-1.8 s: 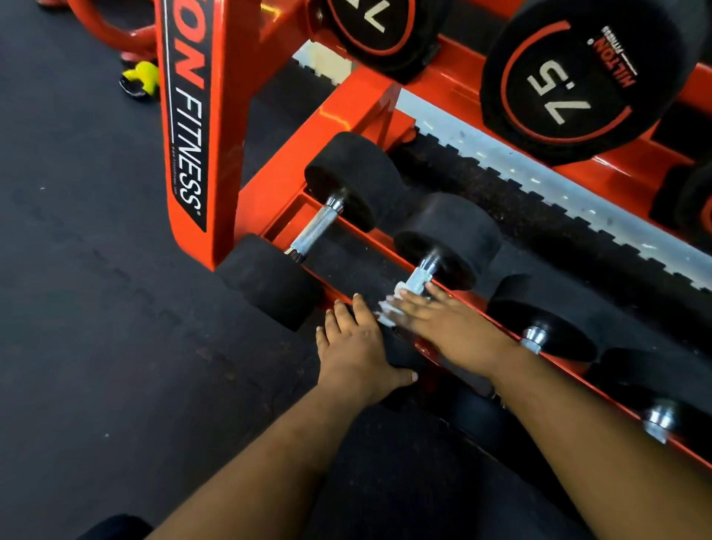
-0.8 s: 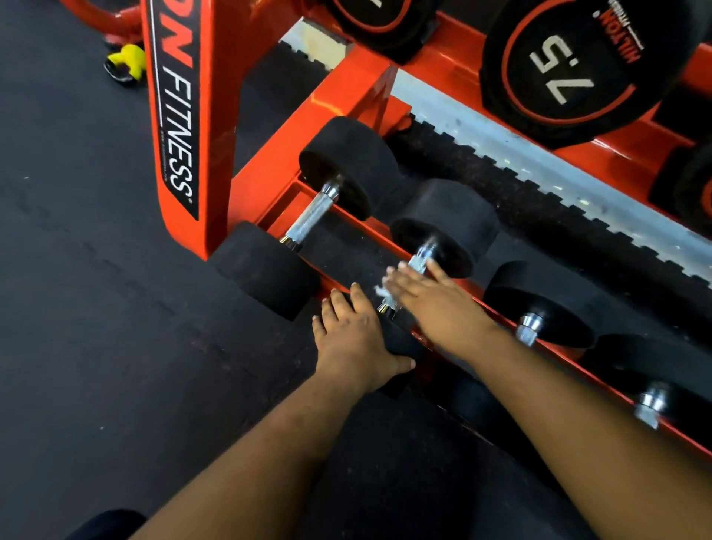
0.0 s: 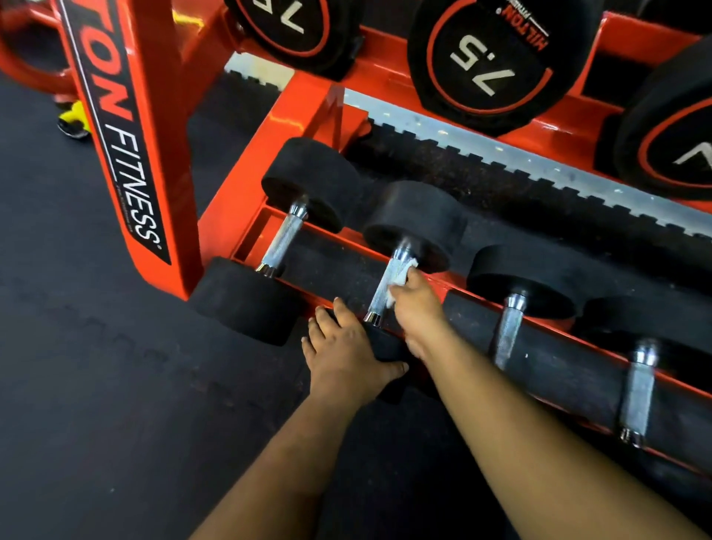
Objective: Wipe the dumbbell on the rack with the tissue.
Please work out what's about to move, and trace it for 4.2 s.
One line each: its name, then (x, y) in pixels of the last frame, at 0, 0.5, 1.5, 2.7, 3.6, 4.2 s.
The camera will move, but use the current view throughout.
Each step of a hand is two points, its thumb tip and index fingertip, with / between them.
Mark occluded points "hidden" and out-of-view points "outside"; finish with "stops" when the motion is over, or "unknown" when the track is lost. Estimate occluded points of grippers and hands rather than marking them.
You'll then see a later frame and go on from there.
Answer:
white tissue: (400, 278) (387, 318) (392, 271) (408, 282) (366, 300) (423, 293)
right hand: (392, 294)/(382, 280) (383, 322)/(380, 320) (391, 252)/(384, 261) (408, 304)/(409, 311) (384, 295)/(370, 281) (428, 292)/(415, 284)

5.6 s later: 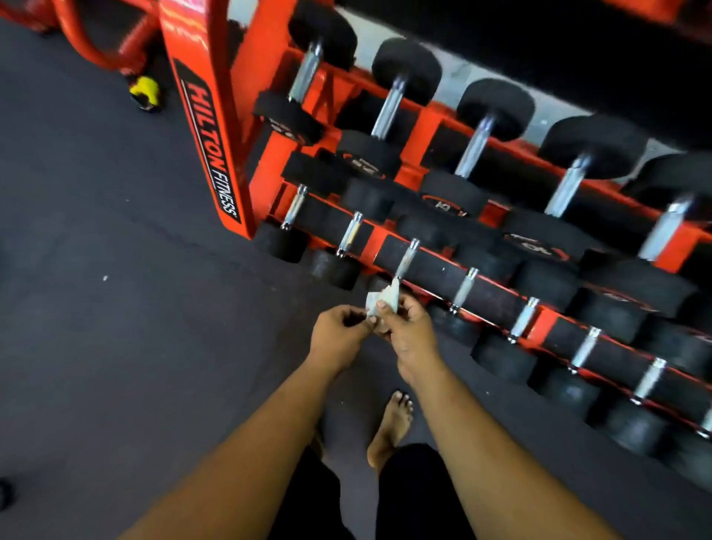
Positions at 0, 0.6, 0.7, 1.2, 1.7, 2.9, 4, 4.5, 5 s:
white tissue: (383, 301) (396, 409) (371, 410) (214, 529) (249, 486) (497, 443) (406, 432) (405, 430) (469, 377)
left hand: (377, 321)/(373, 322) (347, 381)/(364, 381) (329, 372)/(345, 383) (171, 419)/(175, 459) (211, 499)/(176, 502) (512, 474)/(451, 405) (294, 366)/(299, 491) (282, 345)/(322, 410) (354, 340)/(375, 394)
right hand: (378, 304)/(380, 294) (475, 383)/(394, 348) (406, 404)/(383, 393) (196, 539)/(195, 530) (300, 431)/(293, 468) (603, 399)/(572, 297) (478, 384)/(459, 346) (492, 404)/(456, 378) (602, 258)/(508, 267)

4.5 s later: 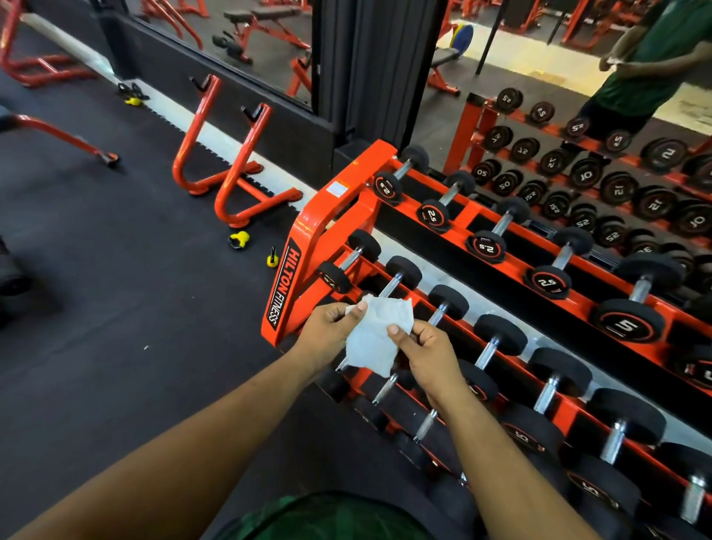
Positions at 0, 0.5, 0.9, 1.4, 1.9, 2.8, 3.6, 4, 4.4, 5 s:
white tissue: (377, 333) (392, 328) (382, 339) (388, 321) (396, 328) (437, 340) (399, 344) (399, 377) (396, 397) (369, 389)
left hand: (364, 303)/(359, 331) (373, 310)/(372, 329) (377, 297)/(364, 333) (373, 309)/(377, 308) (371, 286)/(385, 303) (437, 338)/(422, 337) (386, 330)/(391, 335) (387, 374)/(390, 364) (394, 398)/(392, 399) (385, 412)/(359, 389)
right hand: (393, 325)/(389, 327) (413, 306)/(403, 310) (409, 321)/(404, 319) (410, 325)/(407, 316) (434, 323)/(418, 327) (450, 345)/(438, 345) (410, 325)/(405, 334) (402, 374)/(399, 368) (405, 399)/(394, 391) (380, 391)/(369, 385)

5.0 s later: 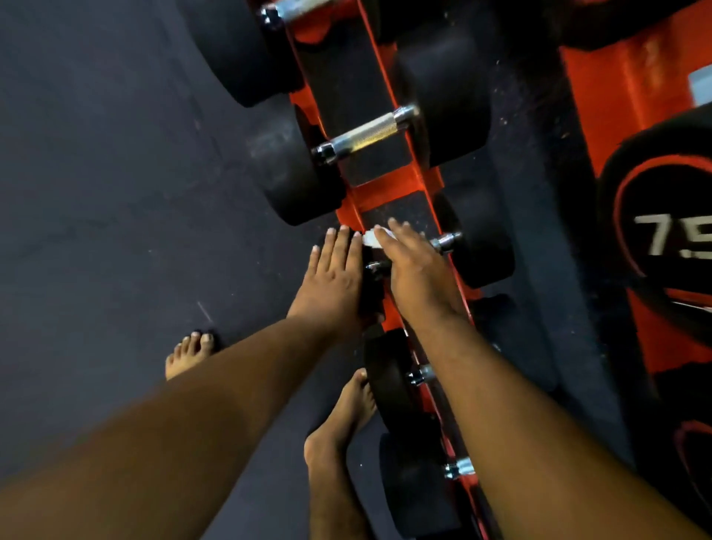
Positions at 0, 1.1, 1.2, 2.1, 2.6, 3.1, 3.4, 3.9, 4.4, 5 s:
white tissue: (377, 237) (377, 255) (377, 257) (404, 250) (401, 248) (431, 279) (433, 245) (426, 258) (414, 262) (408, 290)
right hand: (401, 257)/(382, 228) (381, 274)/(371, 246) (387, 291)/(376, 253) (397, 290)/(406, 248) (413, 277)/(406, 232) (423, 284)/(428, 273) (431, 231)/(427, 227) (425, 228)/(418, 233) (419, 236)/(411, 237) (414, 292)/(409, 283)

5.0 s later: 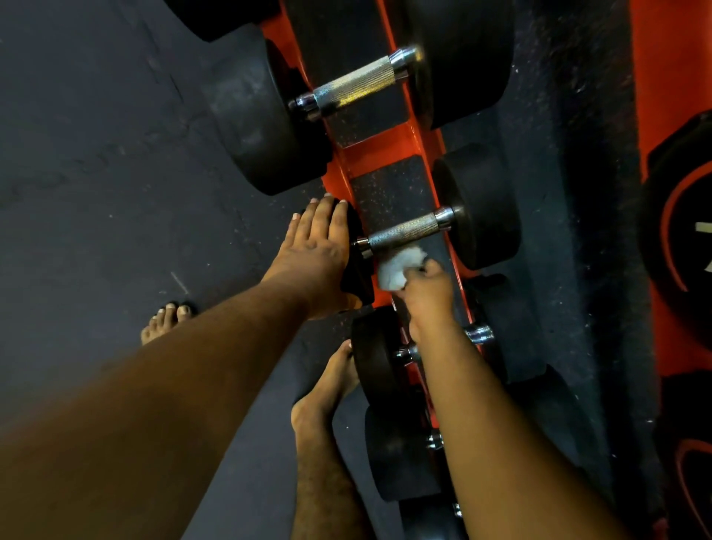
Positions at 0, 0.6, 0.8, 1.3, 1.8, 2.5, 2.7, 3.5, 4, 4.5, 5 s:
white tissue: (399, 268) (397, 262) (405, 228) (397, 228) (380, 229) (395, 255) (411, 212) (372, 240) (382, 237) (424, 264) (399, 238)
right hand: (405, 270)/(401, 260) (414, 253)/(405, 251) (412, 243)/(411, 228) (409, 231)/(403, 216) (381, 240)/(381, 230) (404, 254)/(396, 239) (418, 236)/(409, 197) (382, 260)/(383, 229) (409, 255)/(392, 216) (422, 267)/(425, 251) (402, 208)/(388, 216)

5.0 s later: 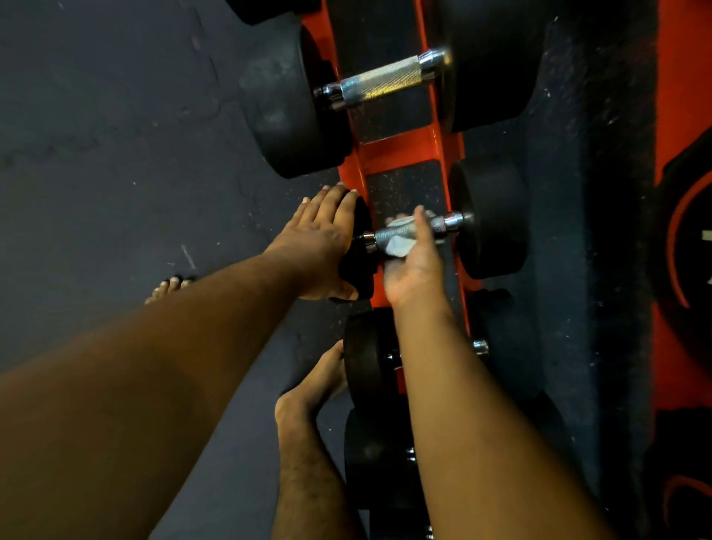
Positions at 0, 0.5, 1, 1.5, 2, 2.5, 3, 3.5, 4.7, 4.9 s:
white tissue: (405, 236) (376, 231) (397, 342) (399, 352) (401, 361) (410, 353) (405, 352) (443, 381) (442, 360) (436, 359)
left hand: (359, 298)/(350, 184) (357, 298)/(347, 184) (373, 398)/(365, 310) (384, 417)/(371, 326) (378, 413)/(373, 325) stops
right hand: (413, 207)/(397, 213) (391, 235)/(379, 200) (409, 363)/(400, 322) (400, 354)/(398, 342) (408, 371)/(407, 348) (410, 371)/(427, 347) (424, 373)/(412, 334) (442, 382)/(443, 372) (456, 332)/(450, 343) (447, 339)/(442, 342)

